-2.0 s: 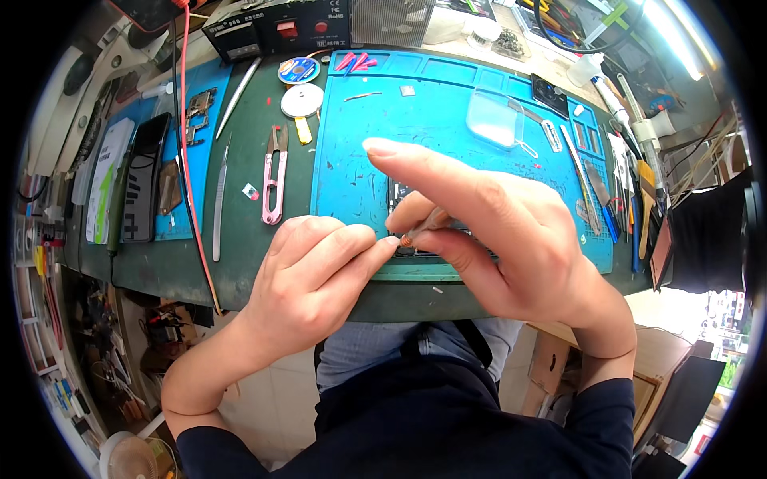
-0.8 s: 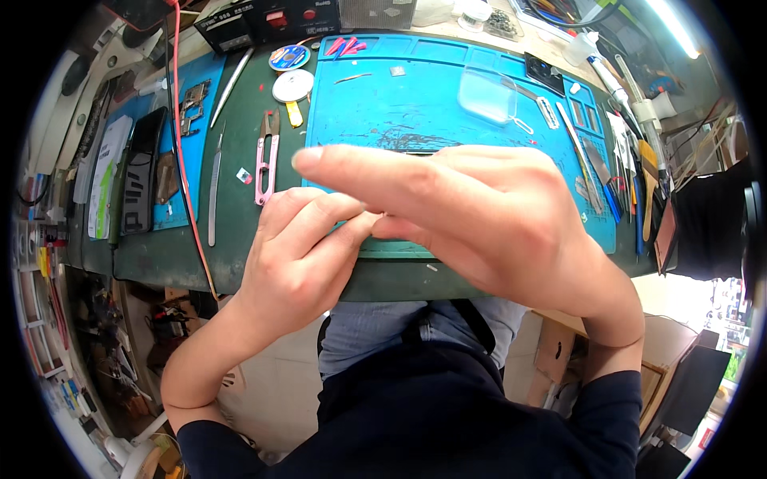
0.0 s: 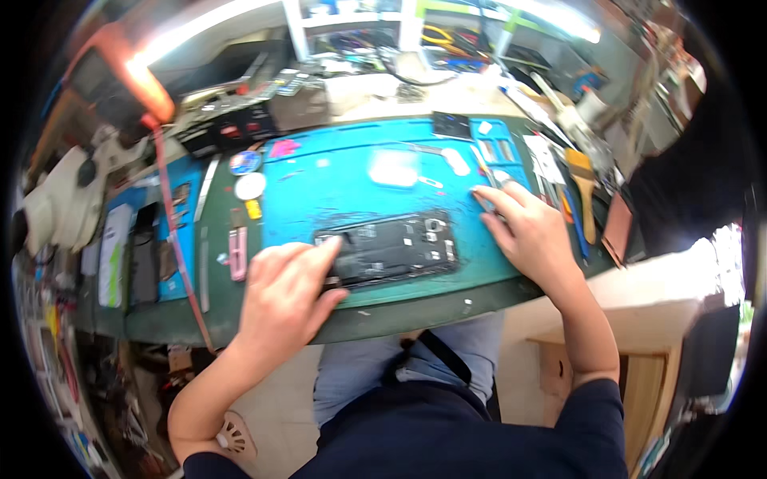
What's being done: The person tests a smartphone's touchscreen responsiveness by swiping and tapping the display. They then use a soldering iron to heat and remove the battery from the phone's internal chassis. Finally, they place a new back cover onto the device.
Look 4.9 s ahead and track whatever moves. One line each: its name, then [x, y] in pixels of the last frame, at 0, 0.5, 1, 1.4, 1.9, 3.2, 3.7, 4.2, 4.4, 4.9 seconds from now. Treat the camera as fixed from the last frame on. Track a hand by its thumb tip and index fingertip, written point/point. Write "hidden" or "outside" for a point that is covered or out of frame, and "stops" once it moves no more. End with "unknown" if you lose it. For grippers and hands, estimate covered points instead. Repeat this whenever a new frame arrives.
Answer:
black smartphone with open back: [387, 249] [387, 249] [387, 249] [387, 249] [399, 233] [285, 185] [294, 196] [285, 180] [286, 181] [291, 184]
silver and orange precision screwdriver: [487, 205] [505, 209] stops
left hand: [339, 294]/[334, 238] [163, 345]/[135, 323] [109, 403]/[106, 345] [303, 300]/[290, 255] [367, 267]/[361, 208] [197, 196]/[330, 175] [201, 200]/[348, 190] [205, 176]/[321, 165] [202, 177]/[324, 159] [202, 179]/[331, 165]
right hand: [493, 219]/[486, 194] [536, 240]/[532, 221] [313, 401]/[285, 377] [446, 286]/[456, 248] [430, 237]/[446, 193] [364, 175]/[374, 127] [371, 174]/[384, 104] [343, 277]/[315, 212] [336, 289]/[306, 225] [340, 286]/[312, 227]

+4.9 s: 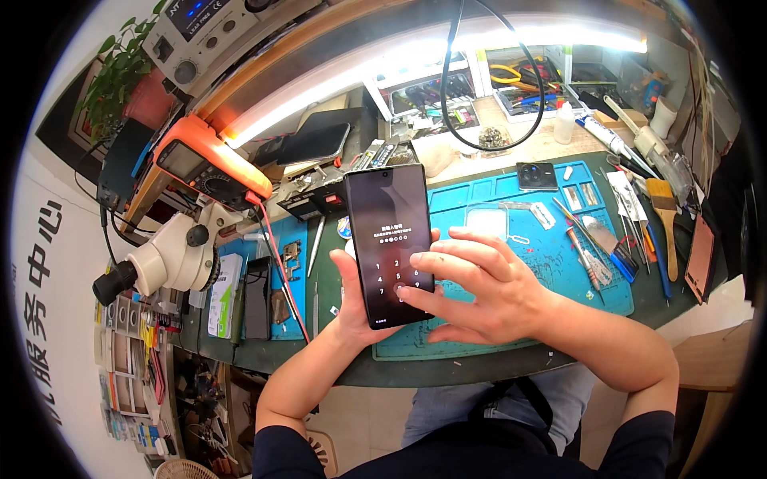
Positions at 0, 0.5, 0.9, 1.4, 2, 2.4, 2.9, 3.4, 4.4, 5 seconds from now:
right hand: [434, 338]/[408, 293] [433, 328]/[405, 281] [440, 327]/[431, 294] [445, 284]/[457, 285] [427, 318]/[404, 260] [427, 318]/[403, 261] [426, 323]/[402, 269] [431, 304]/[413, 246] [426, 315]/[406, 263] [428, 293]/[410, 235]

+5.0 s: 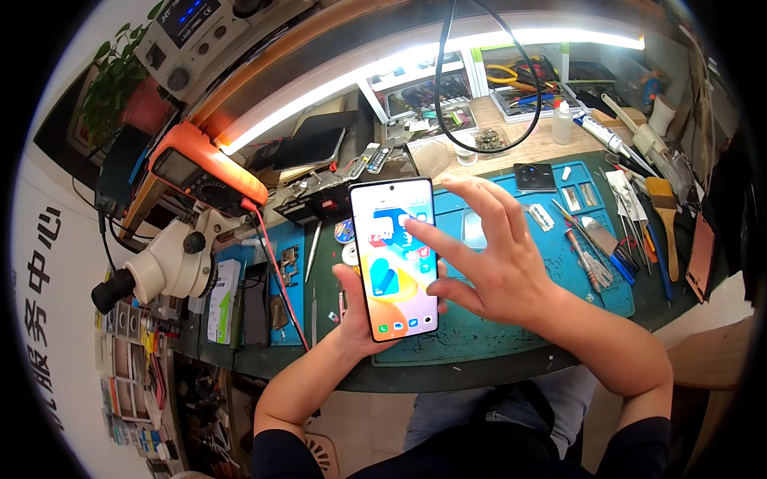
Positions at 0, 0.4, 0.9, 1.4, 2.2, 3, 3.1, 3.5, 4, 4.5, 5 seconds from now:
black smartphone with open back: [395, 260] [410, 268] [412, 266] [368, 245] [366, 245] [386, 253] [384, 255] [393, 264] [387, 259] [386, 256] [371, 252]
left hand: [313, 265]/[416, 236] [333, 272]/[432, 251] [338, 265]/[429, 239] [293, 251]/[395, 214] [286, 253]/[393, 222] [303, 257]/[407, 228] [304, 259]/[411, 227] [320, 268]/[428, 245] [309, 260]/[413, 234] [304, 258]/[405, 228] [294, 261]/[411, 237]
right hand: [426, 298]/[407, 240] [419, 298]/[403, 232] [408, 328]/[388, 256] [428, 354]/[405, 306] [437, 343]/[409, 292] [423, 348]/[392, 289] [428, 324]/[402, 257] [426, 299]/[404, 222] [424, 309]/[403, 239] [429, 326]/[400, 262] [482, 217]/[468, 190]

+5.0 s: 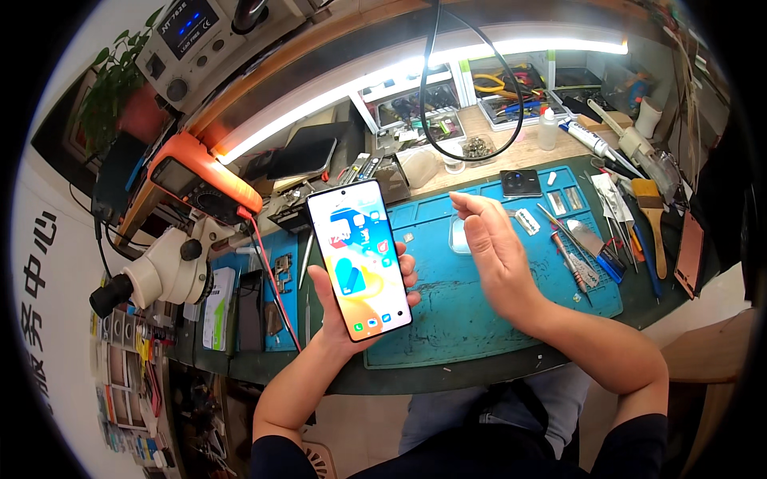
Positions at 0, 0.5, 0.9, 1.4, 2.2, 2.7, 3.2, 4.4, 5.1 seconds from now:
black smartphone with open back: [360, 260] [366, 259] [466, 308] [467, 312] [467, 312] [467, 312] [467, 312] [468, 309] [427, 348]
green corded tool with thin metal tip: hidden hidden hidden hidden [238, 325] [247, 397] [571, 398] [576, 390] [541, 385]
left hand: [286, 269]/[399, 245] [296, 263]/[408, 242] [453, 339]/[447, 275] [450, 355]/[442, 309] [241, 351]/[228, 345] [270, 426]/[270, 414] [449, 431]/[448, 414] [456, 323]/[445, 284] [425, 349]/[435, 321]
right hand: [465, 224]/[452, 198] [540, 151]/[514, 142] [572, 247]/[575, 232] [565, 257]/[566, 239] [613, 292]/[603, 266] [471, 430]/[467, 410] [543, 436]/[575, 391] [553, 413]/[589, 375] [548, 409]/[553, 379]

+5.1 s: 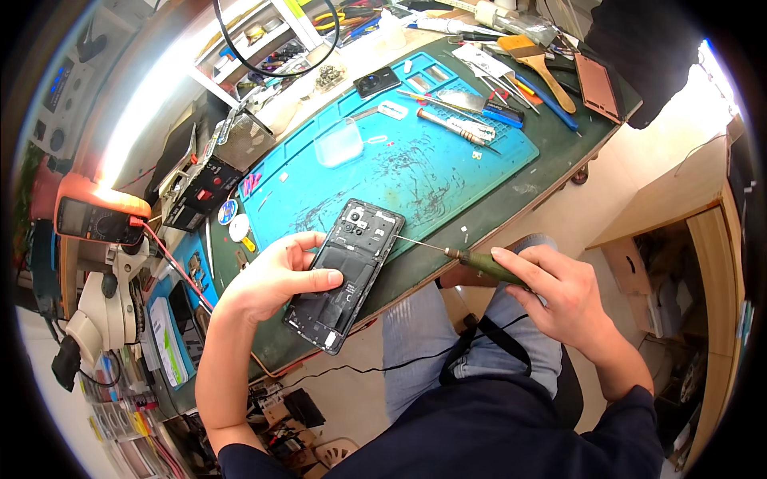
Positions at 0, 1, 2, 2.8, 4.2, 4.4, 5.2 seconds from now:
black smartphone with open back: [345, 275] [344, 274] [344, 273] [345, 273] [347, 254] [352, 248] [352, 248]
green corded tool with thin metal tip: [491, 266] [481, 271] [463, 299] [462, 301] [485, 295] [479, 314] [458, 375]
left hand: [342, 276]/[346, 248] [338, 274]/[344, 247] [341, 271]/[346, 244] [341, 270]/[344, 246] [337, 265]/[314, 213] [366, 296]/[364, 256] [355, 380]/[374, 358]
right hand: [515, 291]/[499, 252] [503, 298]/[484, 264] [488, 322]/[471, 294] [484, 324]/[469, 295] [495, 321]/[493, 283] [492, 333]/[485, 301] [466, 398]/[443, 357]

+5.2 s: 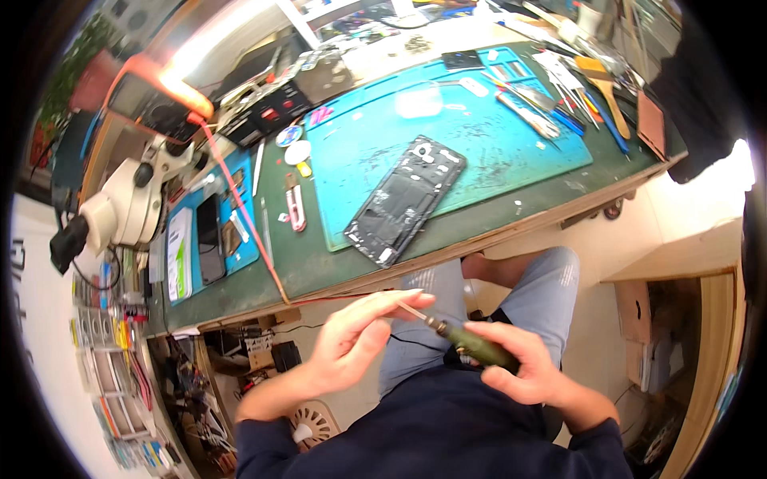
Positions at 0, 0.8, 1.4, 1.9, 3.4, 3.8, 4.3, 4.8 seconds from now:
green corded tool with thin metal tip: [476, 345] [425, 382] [521, 276] [510, 263] [503, 268] [500, 271] [493, 276] [513, 266]
left hand: [384, 319]/[406, 305] [260, 334]/[285, 340] [355, 329]/[341, 296] [387, 272]/[380, 232] [390, 268]/[379, 233] unknown
right hand: [477, 372]/[467, 324] [431, 396]/[426, 363] [514, 303]/[525, 257] [528, 291]/[515, 250] [533, 299]/[510, 257] [530, 304]/[506, 262] [524, 306]/[502, 268] [528, 294]/[524, 255]

